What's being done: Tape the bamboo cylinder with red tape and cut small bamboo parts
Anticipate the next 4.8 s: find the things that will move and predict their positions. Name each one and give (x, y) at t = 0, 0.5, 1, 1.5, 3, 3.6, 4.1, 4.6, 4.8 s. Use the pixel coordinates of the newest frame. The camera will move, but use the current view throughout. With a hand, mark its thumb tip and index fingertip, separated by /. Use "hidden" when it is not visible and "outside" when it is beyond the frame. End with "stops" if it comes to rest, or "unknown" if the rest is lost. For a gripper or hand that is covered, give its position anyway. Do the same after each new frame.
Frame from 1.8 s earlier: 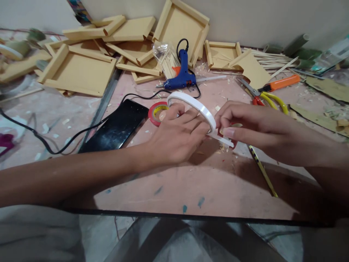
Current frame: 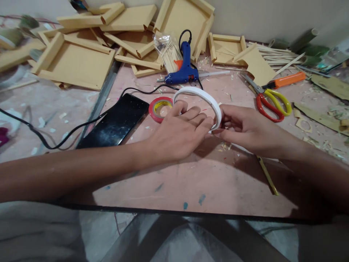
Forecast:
white tape roll: (197, 109) (197, 109) (198, 110) (198, 110) (195, 110) (165, 47) (179, 74) (185, 82) (184, 81)
scissors with red and yellow handles: (266, 98) (266, 98) (266, 98) (266, 98) (264, 98) (278, 165) (255, 163) (251, 158) (247, 157)
left hand: (208, 129)/(210, 122) (205, 128)/(208, 124) (205, 129)/(208, 126) (206, 129)/(208, 125) (198, 124)/(200, 118) (211, 99)/(187, 102) (212, 112)/(190, 115) (206, 115)/(197, 115) (207, 114)/(195, 117)
right hand: (214, 137)/(218, 132) (217, 132)/(221, 139) (216, 132)/(225, 142) (215, 133)/(221, 140) (268, 106)/(276, 100) (259, 176)/(255, 161) (252, 171)/(234, 171) (246, 166)/(238, 171) (242, 167)/(239, 172)

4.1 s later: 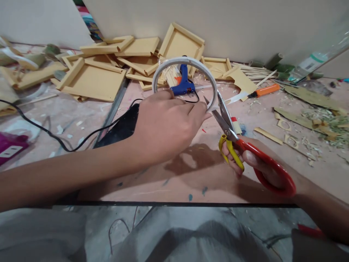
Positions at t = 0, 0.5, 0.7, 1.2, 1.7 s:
white tape roll: (184, 87) (188, 93) (187, 92) (192, 96) (229, 100)
scissors with red and yellow handles: (240, 144) (238, 143) (235, 143) (254, 134) (238, 149)
left hand: (208, 112)/(192, 117) (204, 116)/(197, 117) (205, 115)/(195, 119) (204, 112)/(187, 119) (217, 102)/(220, 117)
right hand: (240, 153)/(229, 160) (236, 151)/(232, 161) (234, 152)/(234, 162) (241, 144)/(251, 150) (234, 161)/(244, 157)

